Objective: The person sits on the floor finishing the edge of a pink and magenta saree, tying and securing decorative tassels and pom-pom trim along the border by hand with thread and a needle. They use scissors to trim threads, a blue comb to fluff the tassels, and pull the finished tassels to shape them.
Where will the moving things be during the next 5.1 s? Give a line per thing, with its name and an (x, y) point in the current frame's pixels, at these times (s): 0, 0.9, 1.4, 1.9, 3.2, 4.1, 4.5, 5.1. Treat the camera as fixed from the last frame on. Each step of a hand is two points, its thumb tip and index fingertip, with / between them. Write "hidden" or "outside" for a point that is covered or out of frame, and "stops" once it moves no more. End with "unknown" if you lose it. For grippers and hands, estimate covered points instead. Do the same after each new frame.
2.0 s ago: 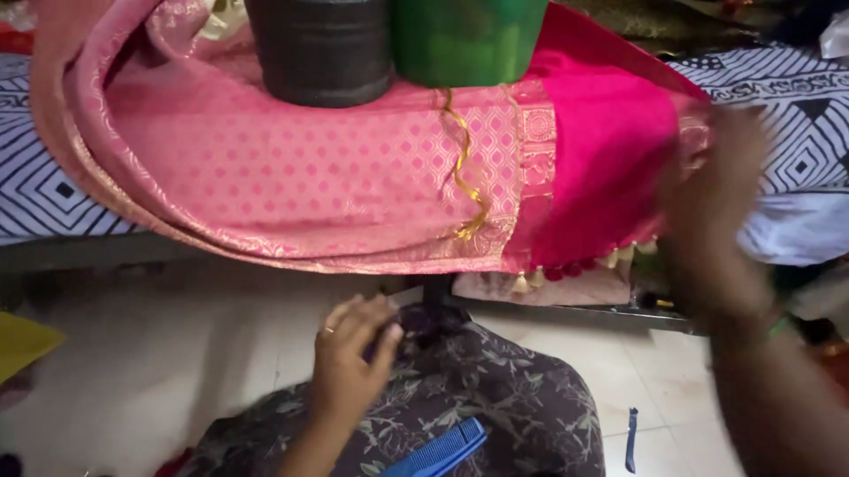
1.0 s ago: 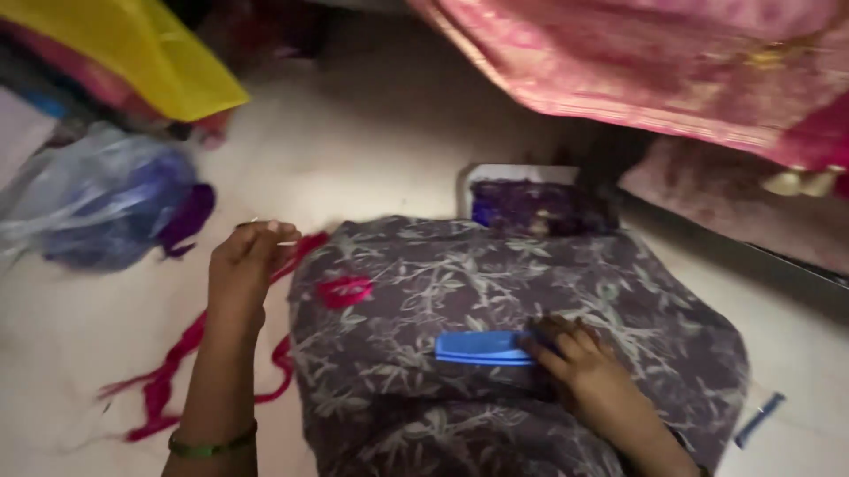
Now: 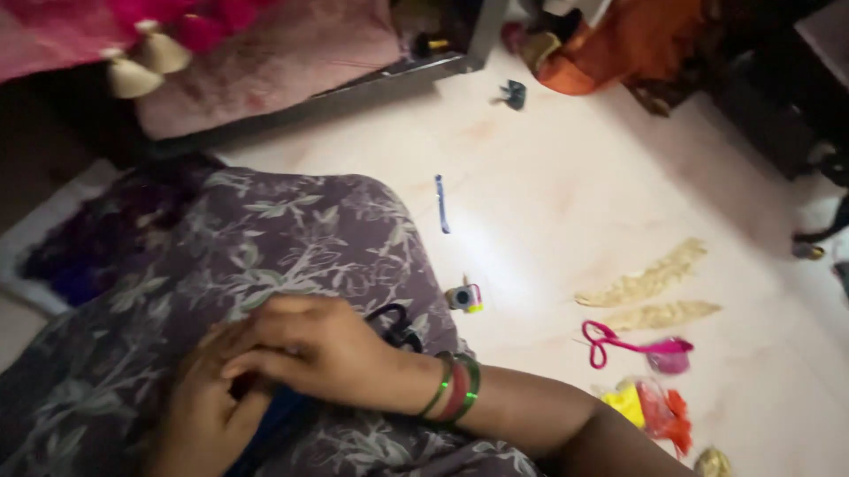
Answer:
blue comb: (276, 413) (276, 413) (276, 413) (276, 413) (276, 413) (219, 442) (272, 408) (326, 371)
cream thread bundle with needle: (647, 278) (647, 278) (647, 278) (660, 266) (249, 312) (218, 309) (219, 308) (196, 319)
magenta thread bundle: (617, 344) (617, 344) (630, 339) (624, 415) (624, 415) hidden hidden hidden
right hand: (238, 368)/(241, 355) (576, 294)/(577, 291) (573, 346)/(570, 343) (555, 282)/(557, 287) (212, 394)/(174, 358) (284, 402)/(252, 393) (361, 346)/(330, 340) (406, 335)/(393, 319)

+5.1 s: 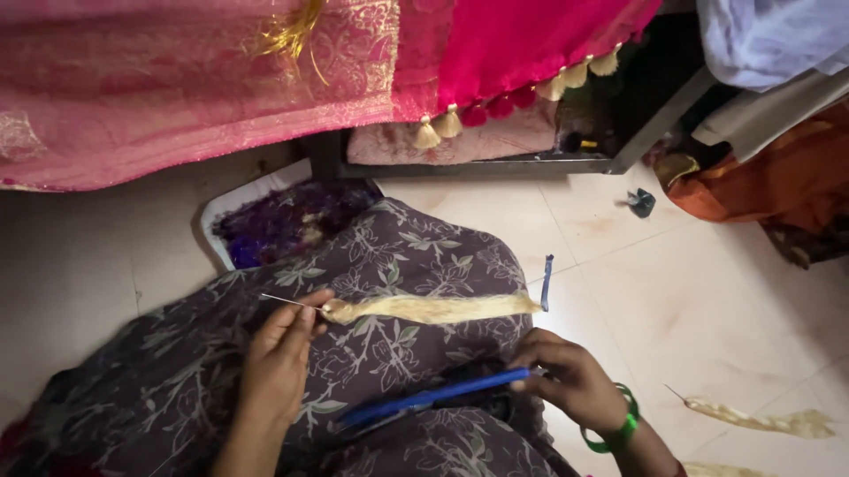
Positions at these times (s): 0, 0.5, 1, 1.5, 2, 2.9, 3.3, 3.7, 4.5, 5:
blue comb: (435, 396) (517, 367) (506, 333) (550, 304) (458, 287) (547, 247) (505, 250) (478, 271) (521, 244) (414, 313)
cream thread bundle with needle: (427, 309) (429, 314) (430, 320) (423, 306) (439, 310) (417, 312) (424, 324) (414, 322) (410, 327) (404, 325)
left hand: (305, 309)/(324, 296) (318, 313)/(330, 299) (362, 341)/(372, 331) (303, 309)/(323, 292) (324, 342)/(351, 339) (303, 343)/(319, 347) (321, 353)/(334, 360) (303, 350)/(318, 355) (290, 353)/(305, 356) (294, 351)/(310, 356)
right hand: (515, 390)/(509, 372) (541, 359)/(554, 336) (486, 365)/(476, 334) (561, 309)/(535, 305) (514, 333)/(487, 299) (549, 294)/(554, 281) (530, 294)/(534, 279) (537, 299)/(539, 283) (545, 299)/(544, 291) (505, 343)/(505, 310)

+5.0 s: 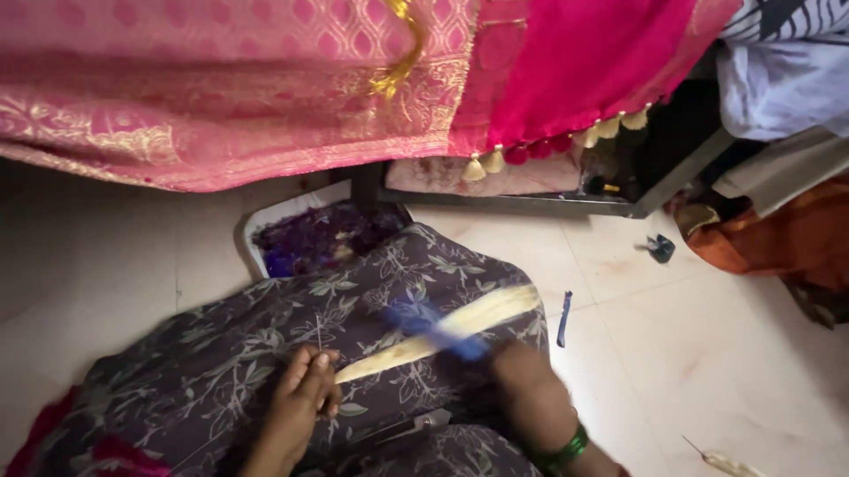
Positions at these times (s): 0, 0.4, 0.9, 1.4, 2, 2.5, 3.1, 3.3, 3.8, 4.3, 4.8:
pink and magenta saree: (345, 80) (345, 80) (345, 80) (345, 80) (345, 80) (345, 80) (345, 80) (345, 80) (345, 80) (285, 17) (290, 4)
blue comb: (438, 331) (512, 287) (472, 347) (602, 270) (518, 270) (577, 301) (438, 403) hidden hidden hidden hidden
cream thread bundle with needle: (431, 339) (423, 343) (414, 343) (421, 333) (416, 342) (401, 337) (263, 331) (364, 309) (578, 263) (508, 262) hidden
left hand: (324, 357)/(337, 364) (319, 359)/(332, 364) (307, 363)/(320, 367) (305, 367)/(318, 373) (300, 368)/(314, 373) (259, 351)/(277, 352) (402, 372)/(401, 362) (412, 363)/(414, 344) (425, 325)/(417, 327) (451, 200)/(447, 192) (473, 227)/(463, 191)
right hand: (524, 366)/(525, 334) (540, 353)/(537, 333) (530, 370)/(530, 353) (605, 321)/(597, 317) (543, 324)/(545, 308) (602, 332)/(591, 336) (455, 369)/(439, 341) (444, 349)/(438, 332) outside/(830, 163) (503, 232)/(497, 229) (499, 247)/(492, 236)

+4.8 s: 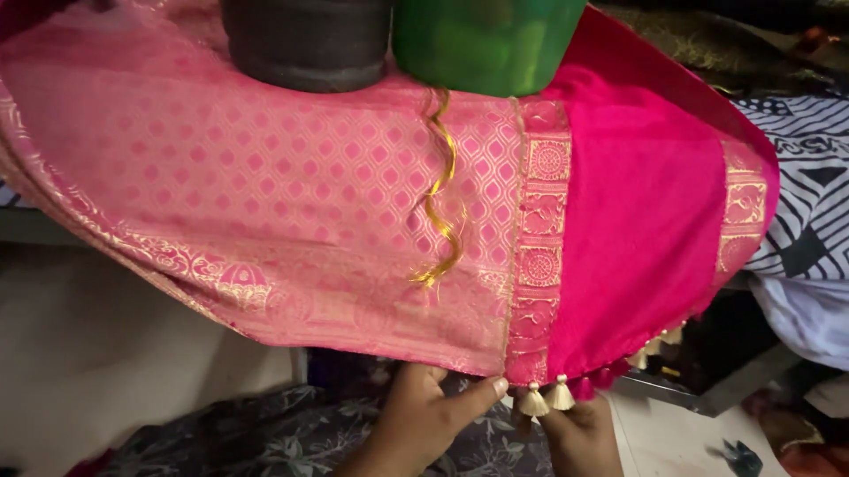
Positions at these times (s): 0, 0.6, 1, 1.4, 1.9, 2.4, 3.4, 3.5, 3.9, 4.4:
pink and magenta saree: (385, 212) (382, 217) (372, 224) (368, 223) (362, 239) (365, 244) (376, 230) (378, 227) (377, 235) (397, 213)
cream thread bundle with needle: hidden hidden hidden hidden hidden (534, 405) (724, 319) (723, 317) (661, 459) (492, 449)
left hand: (501, 386)/(498, 347) (505, 399)/(506, 361) (522, 369)/(526, 346) (505, 375)/(521, 389) (512, 393)/(526, 404) (512, 383)/(531, 396) (498, 358)/(513, 364) (495, 356)/(504, 369) (491, 400)/(503, 384) (503, 380)/(518, 388)
right hand: (529, 400)/(525, 386) (535, 401)/(536, 376) (529, 420)/(522, 397) (514, 403)/(517, 378) (550, 396)/(553, 383) (575, 369)/(577, 371) unknown

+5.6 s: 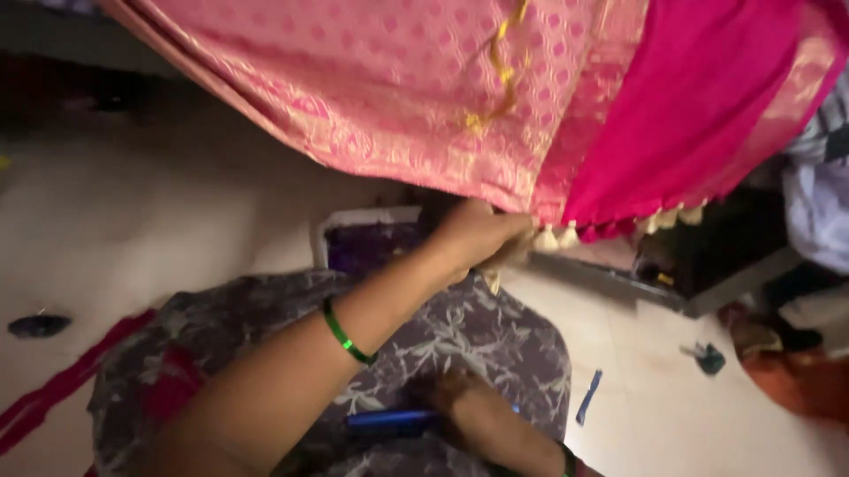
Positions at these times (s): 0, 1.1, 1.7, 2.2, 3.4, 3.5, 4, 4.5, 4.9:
pink and magenta saree: (464, 86) (430, 65) (424, 66) (432, 71) (435, 82) (436, 78) (441, 81) (420, 81) (415, 85)
blue comb: (398, 420) (585, 298) (595, 303) (591, 372) (611, 305) (622, 265) (599, 308) (493, 359) (493, 359)
cream thread bundle with needle: (496, 269) (500, 258) (504, 262) (494, 262) (504, 276) (492, 283) (508, 269) (510, 274) (520, 289)
left hand: (533, 220)/(530, 223) (521, 228)/(520, 240) (521, 225)/(519, 234) (519, 225)/(514, 239) (525, 241)/(526, 255) (524, 243)/(525, 257) (523, 242)/(523, 252) (510, 280)/(518, 295) (519, 253)/(516, 253)
right hand: (439, 418)/(415, 394) (583, 310)/(555, 283) (592, 311)/(566, 274) (589, 386)/(589, 356) (590, 317)/(571, 300) (599, 297)/(578, 266) (578, 325)/(552, 303) (547, 275)/(535, 274) (518, 272)/(525, 256)

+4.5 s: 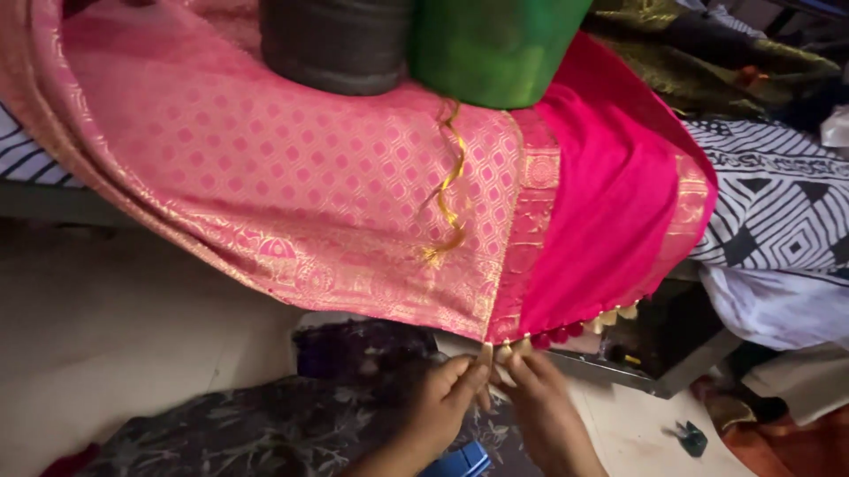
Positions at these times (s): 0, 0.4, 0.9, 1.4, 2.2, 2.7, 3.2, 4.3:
pink and magenta saree: (391, 199) (387, 204) (407, 207) (388, 210) (386, 209) (394, 210) (403, 215) (413, 211)
cream thread bundle with needle: (486, 364) (496, 379) (500, 379) (503, 379) hidden hidden hidden hidden
left hand: (486, 371)/(496, 384) (490, 344)/(488, 344) (500, 374)/(499, 369) (500, 356)/(511, 359) (500, 361)/(504, 351) (504, 357)/(501, 357) (502, 357)/(504, 357) (501, 351)/(503, 365)
right hand: (519, 363)/(509, 362) (493, 362)/(498, 345) (510, 352)/(501, 345) (529, 390)/(530, 378) (508, 178)/(501, 165) (517, 205)/(518, 202) (537, 232)/(535, 222) (668, 469)/(661, 466)

